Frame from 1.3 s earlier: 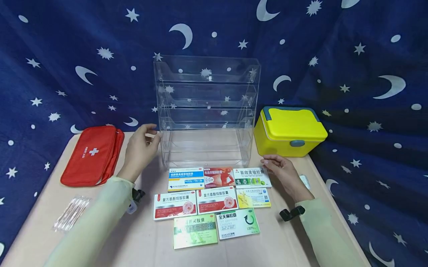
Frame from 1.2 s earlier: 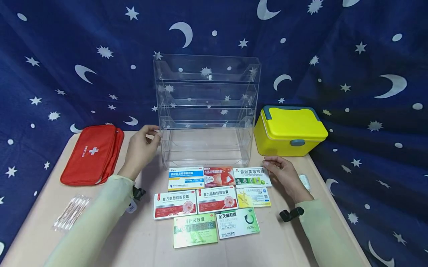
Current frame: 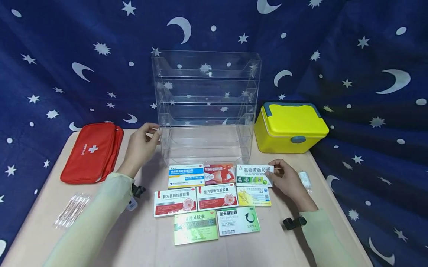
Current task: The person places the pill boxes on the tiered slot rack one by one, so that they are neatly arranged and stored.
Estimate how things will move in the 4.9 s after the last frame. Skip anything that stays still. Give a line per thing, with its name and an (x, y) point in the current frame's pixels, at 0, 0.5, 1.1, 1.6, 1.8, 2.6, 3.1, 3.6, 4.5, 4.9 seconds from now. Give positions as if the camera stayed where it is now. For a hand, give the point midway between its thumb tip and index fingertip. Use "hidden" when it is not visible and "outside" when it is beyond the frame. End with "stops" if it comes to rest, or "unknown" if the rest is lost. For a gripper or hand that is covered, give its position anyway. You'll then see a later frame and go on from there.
white pill box with green picture strip: (255, 175) (243, 125) (182, 42) (181, 59) stops
yellow and white pill box: (254, 196) (254, 196) (254, 196) (254, 196) (254, 196) (254, 196) (254, 196) (254, 194) (256, 192) (251, 170)
right hand: (274, 169) (267, 116) (205, 28) (200, 43) (199, 44) (252, 88) (268, 181) (266, 193) (271, 190) (267, 168)

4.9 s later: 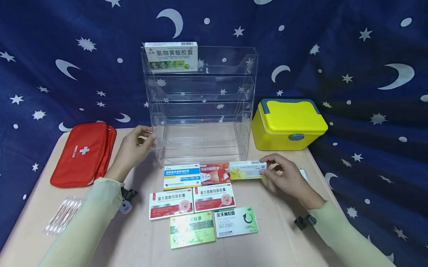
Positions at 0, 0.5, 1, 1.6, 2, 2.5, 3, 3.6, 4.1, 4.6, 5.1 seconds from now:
yellow and white pill box: (248, 171) (231, 100) (227, 42) (225, 57) stops
white and green pill box with circular arrow: (235, 221) (235, 221) (235, 221) (235, 221) (235, 221) (235, 221) (235, 221) (235, 223) (235, 217) (235, 216) (214, 169)
right hand: (265, 167) (252, 93) (251, 33) (246, 43) (250, 45) (252, 126) (244, 204) (249, 218) (251, 213) (253, 211) (234, 161)

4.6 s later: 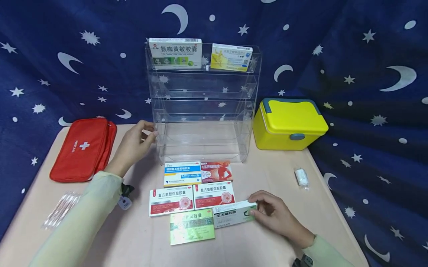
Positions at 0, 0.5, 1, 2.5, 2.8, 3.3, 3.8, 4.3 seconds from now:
white and green pill box with circular arrow: (235, 214) (216, 167) (193, 99) (178, 84) stops
right hand: (254, 209) (236, 160) (215, 93) (197, 75) (198, 77) (224, 127) (216, 185) (208, 219)

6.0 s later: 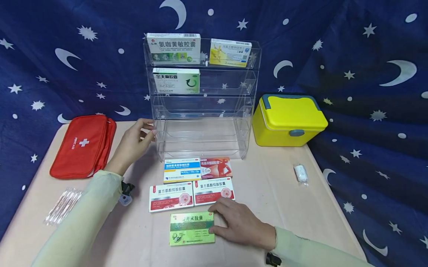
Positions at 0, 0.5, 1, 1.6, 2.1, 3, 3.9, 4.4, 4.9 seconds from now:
shiny green pill box: (192, 228) (194, 220) (194, 225) (207, 152) (229, 64) (229, 76) (231, 79) stops
right hand: (211, 225) (214, 218) (216, 225) (234, 149) (256, 58) (252, 64) (232, 156) (222, 193) (230, 192)

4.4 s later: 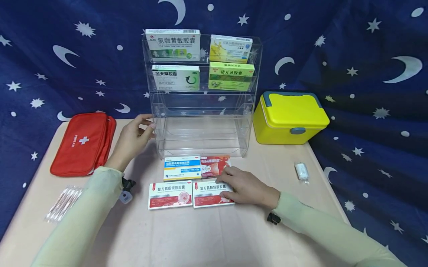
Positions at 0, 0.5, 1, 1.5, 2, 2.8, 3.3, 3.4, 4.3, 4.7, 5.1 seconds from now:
red and white pill box: (213, 193) (215, 196) (215, 196) (216, 189) (216, 195) (202, 124) (181, 94) (178, 96) (176, 104) stops
right hand: (223, 191) (230, 190) (232, 193) (235, 187) (235, 198) (222, 120) (199, 89) (197, 90) (195, 99) (191, 158) (186, 200)

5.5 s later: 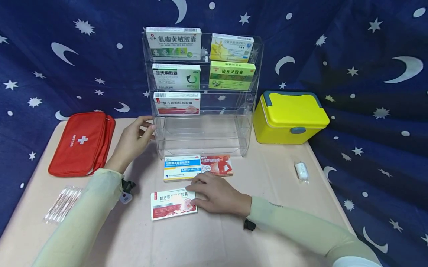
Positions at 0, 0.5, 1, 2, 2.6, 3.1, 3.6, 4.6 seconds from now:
red and white pill box: (173, 203) (173, 203) (173, 204) (176, 202) (204, 141) (228, 90) (227, 98) (229, 101)
right hand: (192, 200) (193, 198) (194, 198) (199, 200) (230, 141) (254, 83) (251, 90) (236, 137)

